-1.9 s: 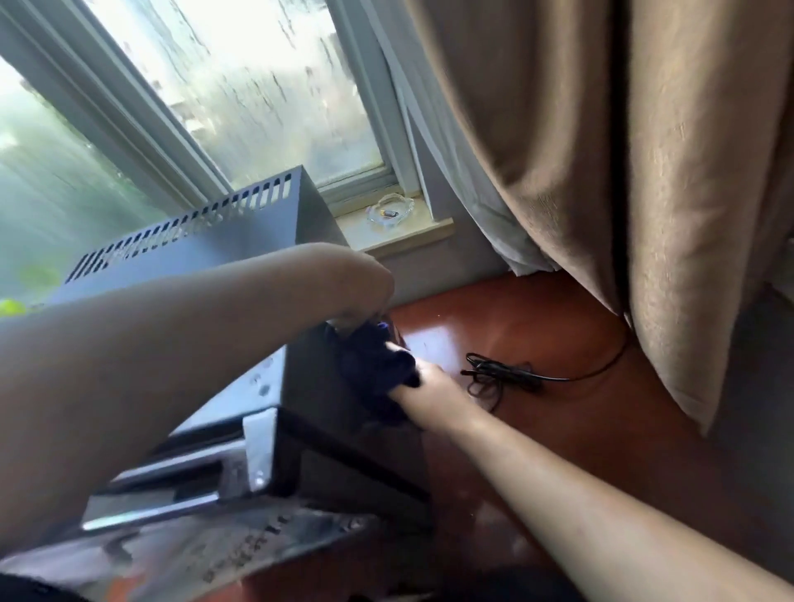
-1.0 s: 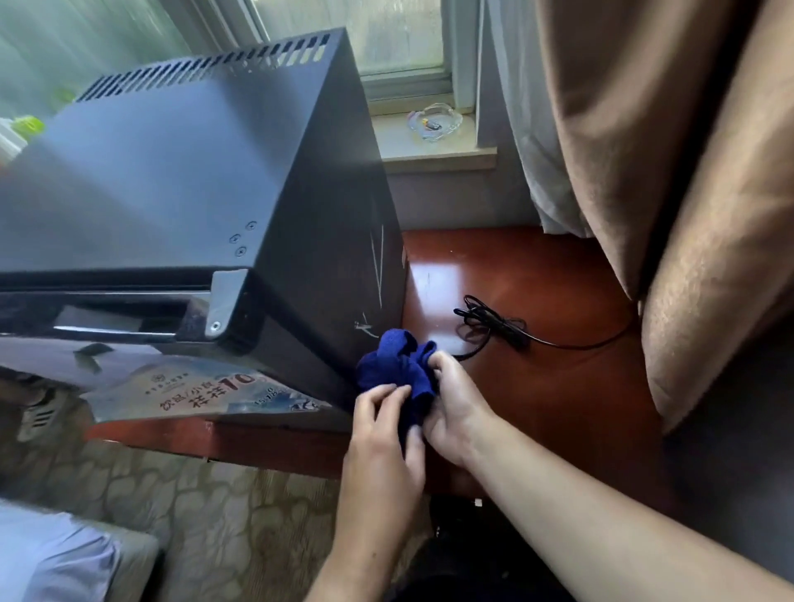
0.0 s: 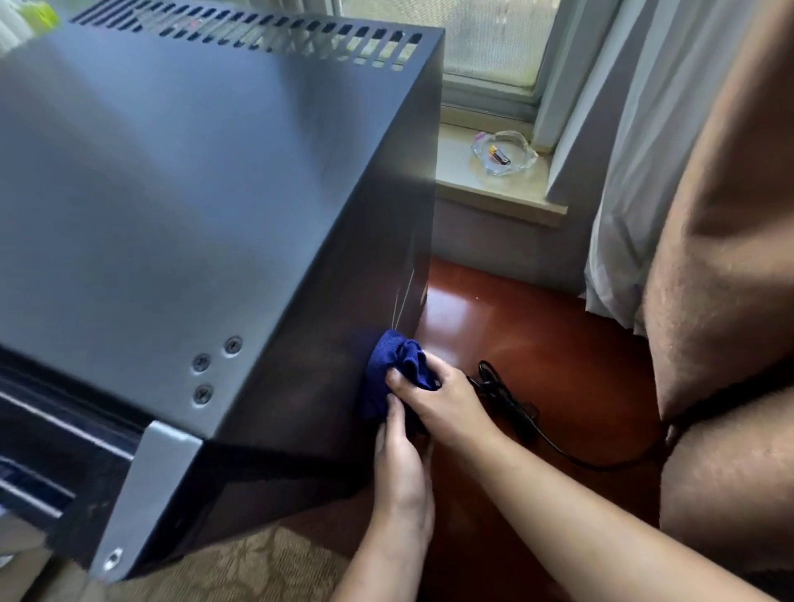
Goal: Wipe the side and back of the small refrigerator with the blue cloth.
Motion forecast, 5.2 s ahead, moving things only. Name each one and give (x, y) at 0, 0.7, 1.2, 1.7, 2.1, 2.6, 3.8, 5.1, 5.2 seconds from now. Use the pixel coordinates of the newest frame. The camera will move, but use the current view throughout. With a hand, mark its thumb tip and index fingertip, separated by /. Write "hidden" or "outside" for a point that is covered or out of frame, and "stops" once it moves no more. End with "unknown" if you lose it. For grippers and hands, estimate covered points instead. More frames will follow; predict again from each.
blue cloth: (395, 372) (425, 274) (402, 401) (378, 414) (374, 473) (305, 482) (380, 462) (444, 277) (445, 277)
left hand: (395, 391)/(408, 375) (428, 307)/(436, 304) (395, 436)/(406, 424) (362, 464)/(376, 447) (360, 513)/(371, 504) (293, 555)/(329, 506) (374, 481)/(380, 478) (438, 287)/(442, 281) (438, 286)/(442, 280)
right hand: (392, 372)/(393, 363) (418, 290)/(421, 283) (388, 419)/(390, 402) (361, 453)/(374, 427) (361, 491)/(370, 486) (282, 512)/(317, 448) (399, 486)/(396, 452) (450, 292)/(453, 264) (457, 299)/(459, 266)

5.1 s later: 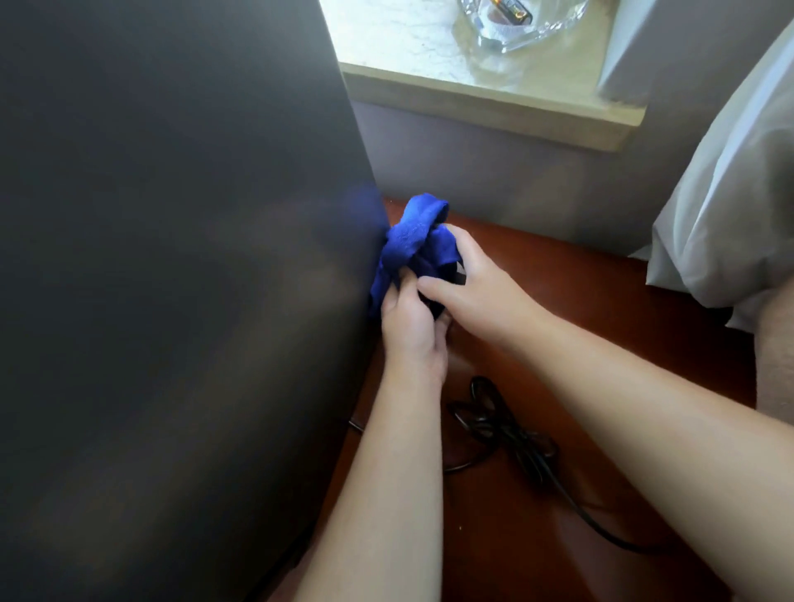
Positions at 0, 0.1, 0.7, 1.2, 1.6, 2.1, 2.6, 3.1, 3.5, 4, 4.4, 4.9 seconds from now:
blue cloth: (416, 251) (417, 251) (384, 307) outside outside outside outside outside outside outside hidden hidden
left hand: (407, 267)/(416, 252) (407, 266)/(416, 250) (353, 347)/(369, 317) outside/(281, 591) outside outside outside outside outside outside outside unknown
right hand: (422, 282)/(429, 228) (434, 292)/(439, 231) (459, 367)/(486, 290) outside/(301, 566) outside outside outside outside outside outside outside unknown

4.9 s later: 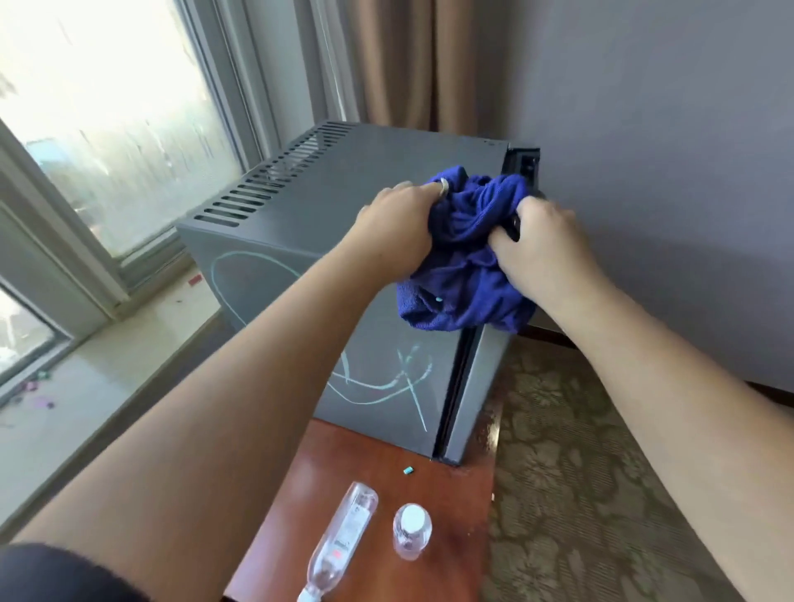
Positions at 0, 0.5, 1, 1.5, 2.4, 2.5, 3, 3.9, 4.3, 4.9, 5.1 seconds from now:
blue cloth: (469, 254) (454, 297) (452, 358) (363, 335) (236, 304) (284, 321) (450, 375) (192, 295) (228, 334) (381, 404) (435, 423)
left hand: (409, 227)/(436, 196) (392, 324)/(418, 278) (423, 376)/(437, 339) unknown
right hand: (500, 226)/(516, 235) (494, 305)/(497, 300) (489, 390)/(495, 363) unknown

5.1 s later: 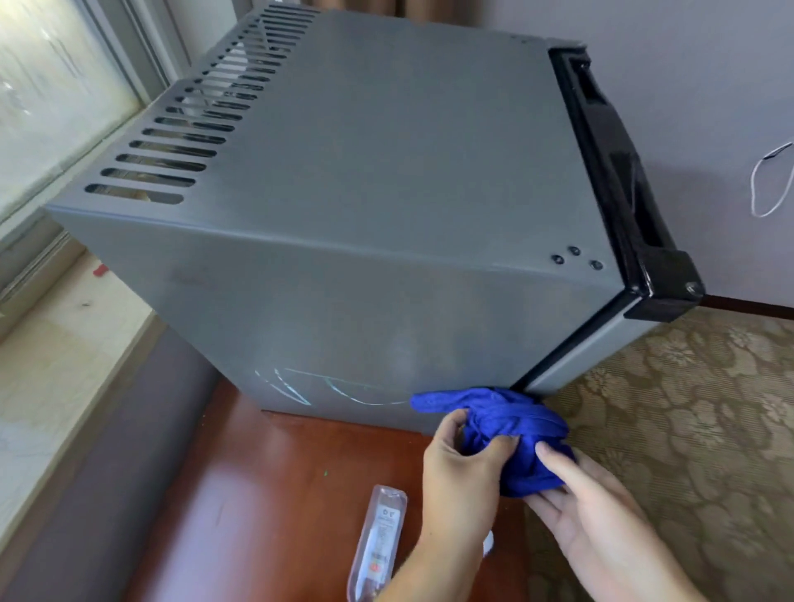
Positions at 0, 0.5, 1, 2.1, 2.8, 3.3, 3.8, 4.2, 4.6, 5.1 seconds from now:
blue cloth: (502, 434) (453, 429) (212, 390) (474, 440) (381, 436) (254, 412) (385, 426) (485, 447) (460, 449) (339, 437)
left hand: (511, 439)/(497, 419) (443, 431)/(432, 414) (208, 394)/(181, 368) (463, 440)/(474, 447) (374, 441)/(382, 435) (240, 416)/(253, 396) (377, 427)/(386, 429) (472, 443)/(484, 442) (436, 454)/(445, 441) (322, 442)/(333, 424)
right hand: (533, 450)/(522, 430) (461, 437)/(449, 422) (218, 400)/(204, 399) (490, 442)/(478, 429) (377, 445)/(374, 455) (240, 438)/(265, 426) (397, 432)/(387, 434) (492, 449)/(486, 440) (444, 455)/(465, 444) (320, 439)/(334, 456)

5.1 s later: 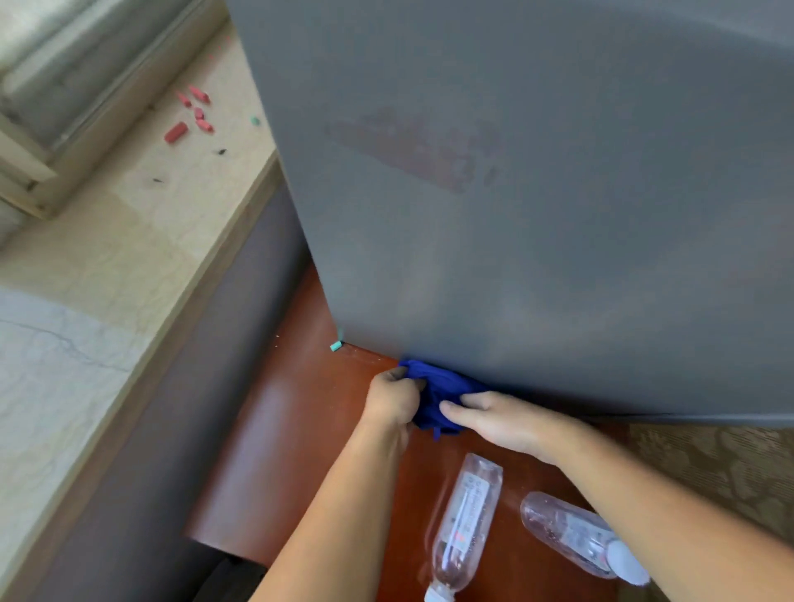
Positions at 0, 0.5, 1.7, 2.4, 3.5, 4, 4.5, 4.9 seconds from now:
blue cloth: (439, 395) (417, 374) outside outside outside outside (778, 135) (683, 99)
right hand: (428, 398)/(430, 414) (426, 408)/(427, 402) outside outside outside outside outside (782, 56)/(769, 39)

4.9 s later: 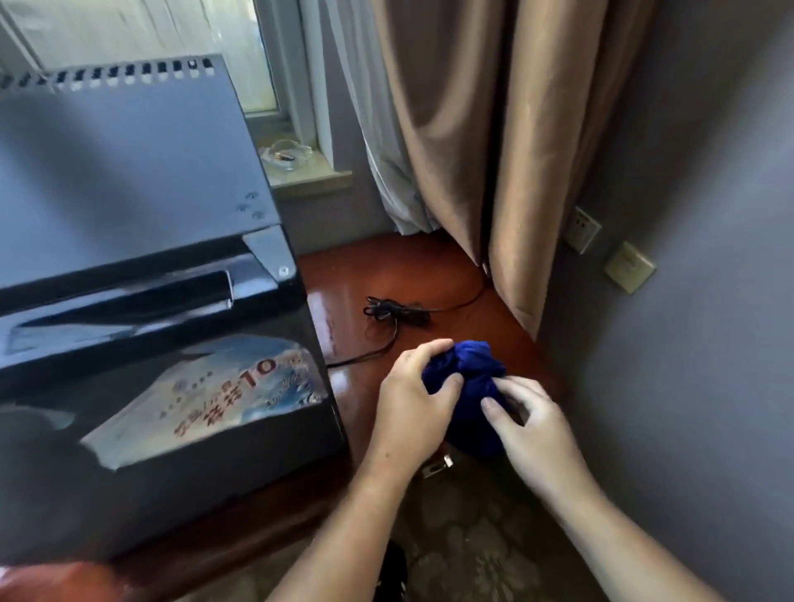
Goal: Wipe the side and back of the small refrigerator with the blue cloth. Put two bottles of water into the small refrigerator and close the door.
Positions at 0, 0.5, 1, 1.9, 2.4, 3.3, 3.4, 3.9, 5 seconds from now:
blue cloth: (469, 395) (415, 383) (415, 383) (415, 383) (415, 383) (415, 383) (415, 383) (415, 383) hidden
small refrigerator door: (155, 416) (155, 416) (155, 416) (155, 416) (155, 416) (155, 416) (155, 416) (155, 416) (341, 574)
left hand: (457, 380)/(451, 340) (403, 433)/(390, 403) outside outside outside outside outside outside outside
right hand: (484, 406)/(482, 380) (433, 410)/(423, 403) (216, 600)/outside outside outside outside outside outside outside

